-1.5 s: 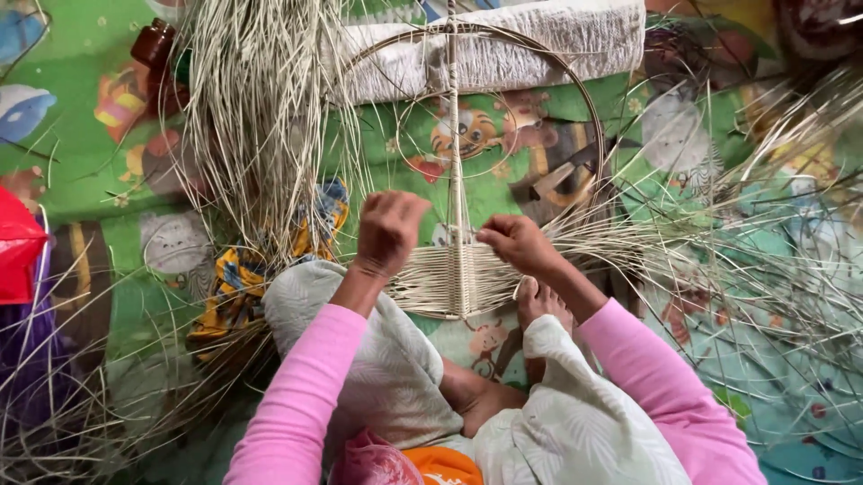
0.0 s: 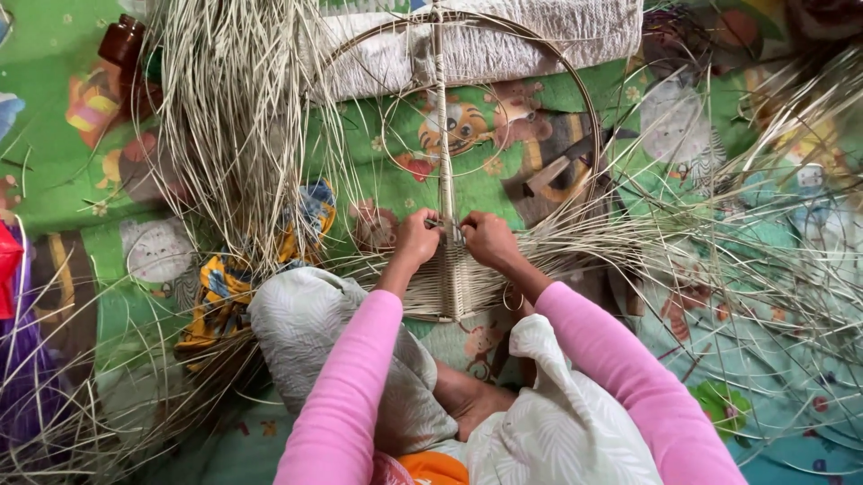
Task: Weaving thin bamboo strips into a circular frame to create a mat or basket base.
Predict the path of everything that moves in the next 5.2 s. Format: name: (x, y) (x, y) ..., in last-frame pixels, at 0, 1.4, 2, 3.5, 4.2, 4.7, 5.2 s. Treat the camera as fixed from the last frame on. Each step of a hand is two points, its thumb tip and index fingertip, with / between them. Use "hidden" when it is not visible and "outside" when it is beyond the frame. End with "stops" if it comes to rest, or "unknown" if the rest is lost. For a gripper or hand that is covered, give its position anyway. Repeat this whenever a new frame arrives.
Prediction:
thin bamboo strip: (452, 225) (455, 231) (423, 224) (441, 244) (449, 244) (438, 246) (434, 247)
left hand: (446, 231)/(444, 224) (436, 224)/(434, 228) (197, 210)/(197, 207) (46, 213)/(29, 201) (421, 248)/(419, 244) (366, 253)/(374, 253) (343, 253)/(344, 254)
right hand: (463, 231)/(460, 230) (469, 232)/(472, 236) (474, 232)/(477, 236) (475, 232)/(488, 243) (470, 239)/(481, 243) (491, 244)/(499, 248) (494, 246)/(501, 247)

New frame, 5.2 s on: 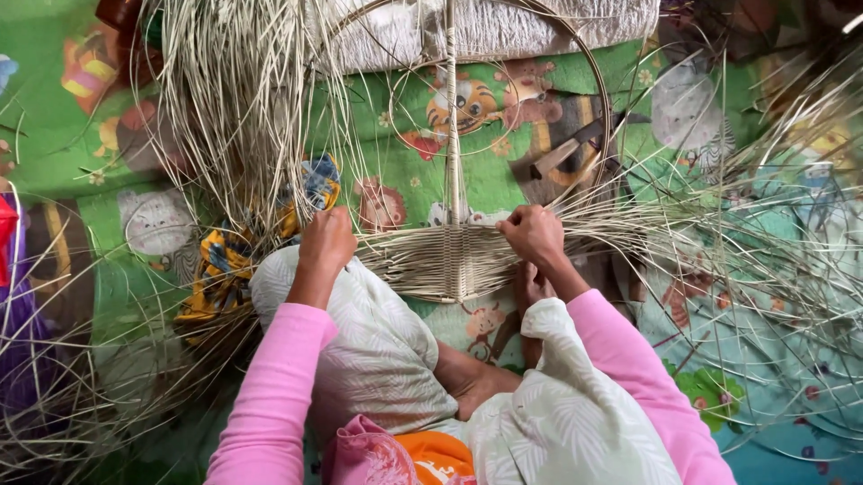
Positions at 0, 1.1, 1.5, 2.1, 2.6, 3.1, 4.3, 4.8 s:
thin bamboo strip: hidden hidden hidden hidden hidden (414, 193) (502, 176) (457, 224)
left hand: (345, 231)/(346, 232) (357, 231)/(355, 224) (365, 235)/(358, 228) (340, 212)/(339, 211) (350, 215)/(345, 219) (291, 202)/(299, 209) (346, 201)/(344, 204) (409, 225)/(407, 225)
right hand: (499, 228)/(506, 230) (509, 224)/(517, 229) (508, 227)/(518, 232) (517, 216)/(526, 222) (526, 211)/(532, 214) (511, 185)/(521, 179) unknown

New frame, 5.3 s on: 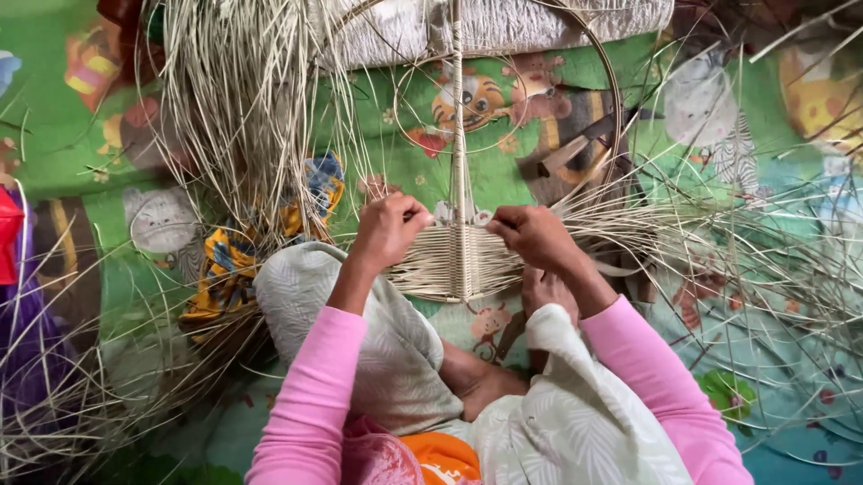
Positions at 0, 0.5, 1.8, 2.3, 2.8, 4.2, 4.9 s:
thin bamboo strip: (458, 224) (464, 209) (467, 211) (467, 216) (455, 215) (430, 205) (461, 216)
left hand: (431, 220)/(424, 223) (442, 209)/(438, 203) (450, 207)/(444, 199) (460, 220)/(454, 220) (442, 217)/(441, 217) (257, 192)/(259, 194) (439, 219)/(439, 225)
right hand: (485, 231)/(486, 233) (489, 219)/(490, 218) (481, 217)/(482, 215) (474, 220)/(477, 221) (461, 218)/(460, 218) (478, 217)/(484, 220) (481, 218)/(486, 221)

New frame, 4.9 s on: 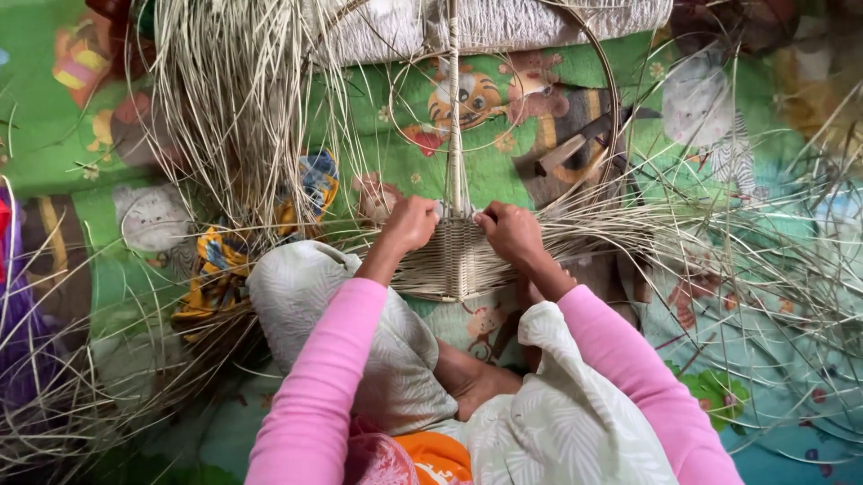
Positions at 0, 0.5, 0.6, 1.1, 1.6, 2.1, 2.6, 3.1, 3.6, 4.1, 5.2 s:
thin bamboo strip: (458, 217) (444, 224) (445, 223) (452, 221) (459, 220) (456, 220) (440, 221) (439, 220) (440, 222) (442, 222) hidden
left hand: (436, 219)/(436, 225) (247, 251)/(235, 243) (150, 280)/(138, 275) (193, 200)/(181, 171) (436, 217)/(431, 216) (421, 218)/(421, 226) (316, 222)/(311, 232) (299, 233)/(301, 237) (277, 234)/(272, 233) (282, 233)/(273, 235) unknown
right hand: (479, 219)/(483, 222) (477, 221)/(484, 226) (478, 220)/(484, 225) (481, 219)/(490, 224) (479, 219)/(488, 224) (480, 218)/(488, 223) (481, 219)/(490, 228) (496, 219)/(499, 225) (504, 224)/(507, 227) (512, 223)/(516, 227) (540, 171)/(545, 171)

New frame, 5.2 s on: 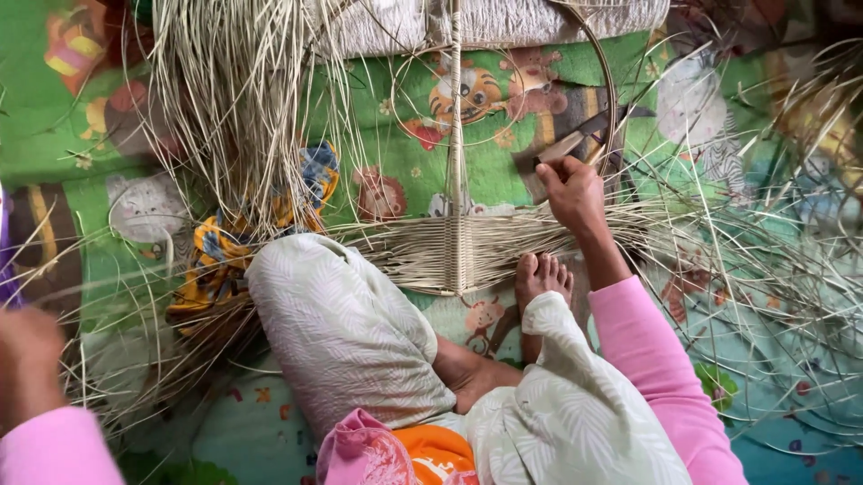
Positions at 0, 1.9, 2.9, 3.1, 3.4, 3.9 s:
thin bamboo strip: hidden (466, 162) (460, 203) (458, 212) (394, 211) (458, 228)
right hand: (535, 173)/(539, 173) (473, 191)/(475, 171) (858, 136)/(839, 176) (483, 218)/(477, 186) (474, 234)/(468, 229) (465, 235)/(469, 234)

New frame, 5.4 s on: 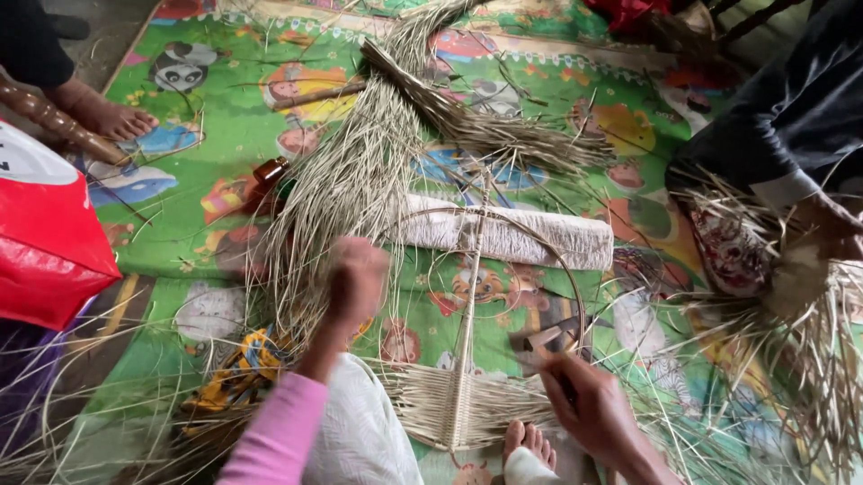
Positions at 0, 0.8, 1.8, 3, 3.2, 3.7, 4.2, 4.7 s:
thin bamboo strip: (458, 317) (508, 333) (503, 320) hidden hidden (497, 339) (474, 354) (486, 342)
left hand: (370, 268)/(378, 269) (506, 342)/(496, 339) (500, 322)/(503, 327) (314, 272)/(328, 290) (312, 289)/(329, 300) (483, 358)/(482, 362) (453, 345)/(462, 348) (482, 338)/(480, 337)
right hand: (545, 381)/(545, 379) (512, 340)/(509, 336) (506, 322)/(504, 328) (634, 389)/(645, 385) (518, 422)/(526, 416) (512, 357)/(503, 334) (493, 360)/(481, 366) (487, 345)/(487, 355)

